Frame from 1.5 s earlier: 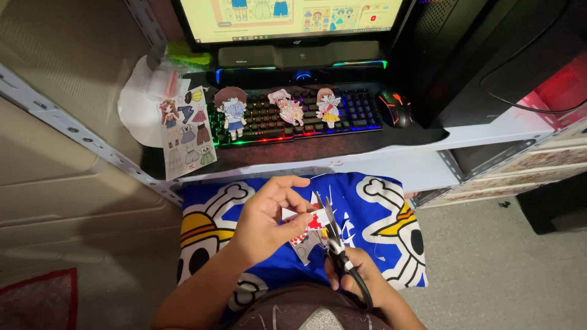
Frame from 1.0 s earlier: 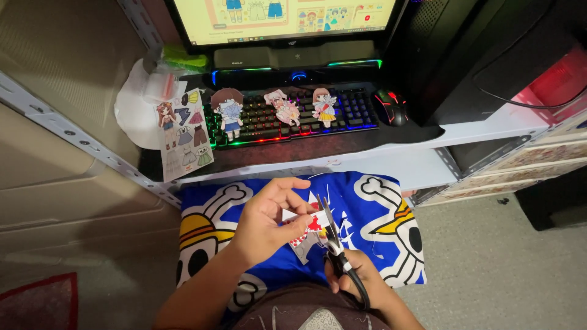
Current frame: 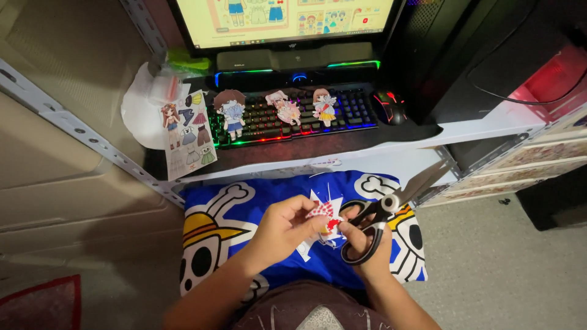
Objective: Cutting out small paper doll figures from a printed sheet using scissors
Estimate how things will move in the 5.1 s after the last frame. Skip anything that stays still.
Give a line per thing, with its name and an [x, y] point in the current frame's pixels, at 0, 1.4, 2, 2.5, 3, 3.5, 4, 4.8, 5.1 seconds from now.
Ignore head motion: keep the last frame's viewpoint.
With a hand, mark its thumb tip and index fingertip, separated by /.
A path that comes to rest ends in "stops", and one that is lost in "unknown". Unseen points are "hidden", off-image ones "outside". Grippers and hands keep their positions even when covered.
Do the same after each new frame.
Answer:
black-handled scissors: [389, 204] [332, 228] [331, 229] stops
red and white paper dress cutout: [325, 217] [322, 182] [322, 183] [322, 183] [320, 183] [319, 184] [320, 189] stops
left hand: [325, 222]/[323, 219] [326, 182]/[314, 188] [326, 186]/[313, 191] [324, 186]/[310, 192] [322, 186]/[310, 192] [321, 186]/[309, 192] [323, 191]/[310, 197] [321, 197]/[310, 200] [319, 198]/[309, 202]
right hand: [341, 225]/[348, 216] [333, 258]/[319, 249] [334, 258]/[321, 253] [335, 261]/[318, 254] [333, 260]/[322, 257] [331, 259]/[321, 257] [334, 260]/[317, 251] stops

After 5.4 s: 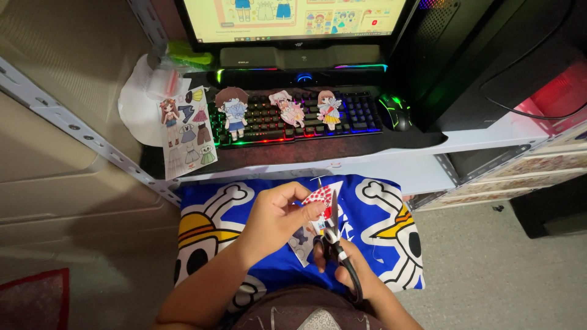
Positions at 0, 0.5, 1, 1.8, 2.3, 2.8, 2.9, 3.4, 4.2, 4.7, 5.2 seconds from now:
red and white paper dress cutout: [321, 202] [320, 206] [319, 206] [316, 211] [316, 213] [320, 220] [320, 221] [323, 224] [327, 234] stops
left hand: [321, 207]/[315, 211] [321, 214]/[315, 217] [321, 215]/[315, 217] [321, 221]/[303, 229] [321, 224]/[319, 217] [317, 217]/[312, 219] [318, 217]/[312, 220] stops
right hand: [342, 272]/[317, 257] [350, 272]/[318, 260] [346, 268]/[323, 263] [346, 265]/[321, 260] [345, 264]/[323, 267] [345, 265]/[325, 267] [345, 264]/[324, 266] [343, 263]/[319, 260] [348, 267]/[319, 266] stops

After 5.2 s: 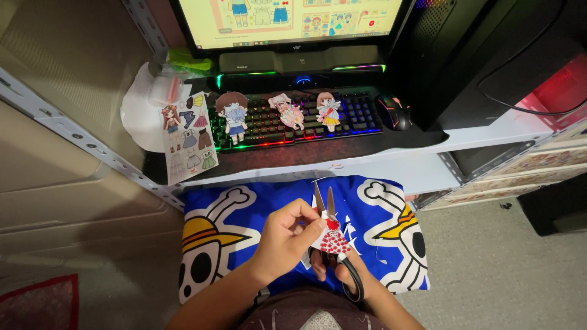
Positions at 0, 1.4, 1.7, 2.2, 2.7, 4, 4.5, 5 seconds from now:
black-handled scissors: [330, 237] [350, 235] [382, 210] [389, 196] [383, 199] [339, 229] [334, 240] [334, 239]
red and white paper dress cutout: [331, 237] [335, 242] [331, 239] [333, 239] [332, 228] [310, 196] [315, 199] [316, 199]
left hand: [322, 222]/[316, 227] [326, 231]/[322, 231] [324, 227]/[320, 227] [326, 228]/[325, 225] [327, 230]/[328, 219] [315, 206]/[310, 178] [322, 210]/[313, 177] [322, 211]/[315, 179]
right hand: [342, 270]/[320, 268] [351, 264]/[329, 276] [354, 244]/[349, 230] [345, 220]/[349, 214] [338, 221]/[346, 214] [335, 267]/[323, 253] [340, 278]/[321, 261] [341, 277]/[322, 261]

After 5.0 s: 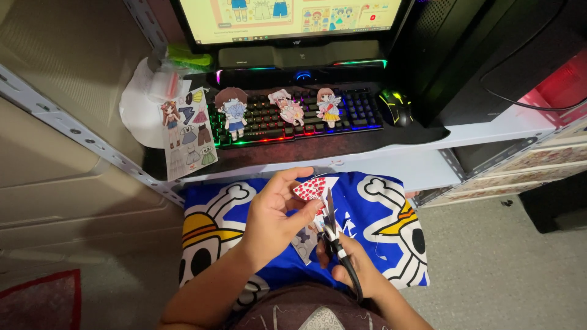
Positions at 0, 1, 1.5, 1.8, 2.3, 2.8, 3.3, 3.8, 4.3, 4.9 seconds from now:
red and white paper dress cutout: [314, 193] [315, 199] [314, 199] [316, 201] [314, 202] [311, 205] [310, 209] [312, 213] [312, 202] [317, 203]
left hand: [319, 205]/[313, 173] [320, 209]/[315, 180] [320, 210]/[308, 175] [321, 212]/[310, 177] [321, 212]/[311, 181] [321, 216]/[314, 189] [322, 220]/[315, 192] [325, 222]/[316, 194] [317, 215]/[308, 187] [318, 214]/[309, 184]

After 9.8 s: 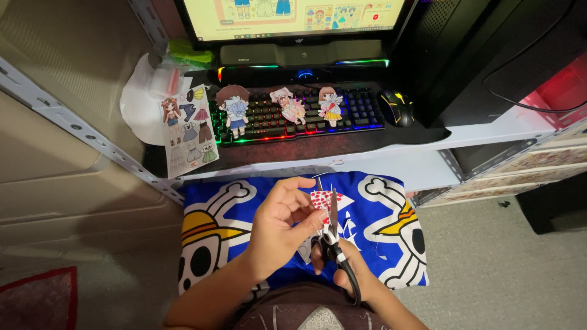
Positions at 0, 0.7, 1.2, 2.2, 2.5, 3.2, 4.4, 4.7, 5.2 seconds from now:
left hand: [324, 216]/[315, 185] [325, 217]/[314, 184] [324, 216]/[313, 182] [321, 213]/[312, 182] [323, 216]/[314, 183] [322, 217]/[313, 186] [320, 214]/[313, 203] [321, 215]/[310, 205] [321, 215]/[310, 207]
right hand: [341, 277]/[316, 259] [342, 277]/[316, 258] [342, 275]/[321, 262] [343, 276]/[318, 261] [347, 278]/[313, 261] [345, 275]/[313, 258] [345, 268]/[314, 265] stops

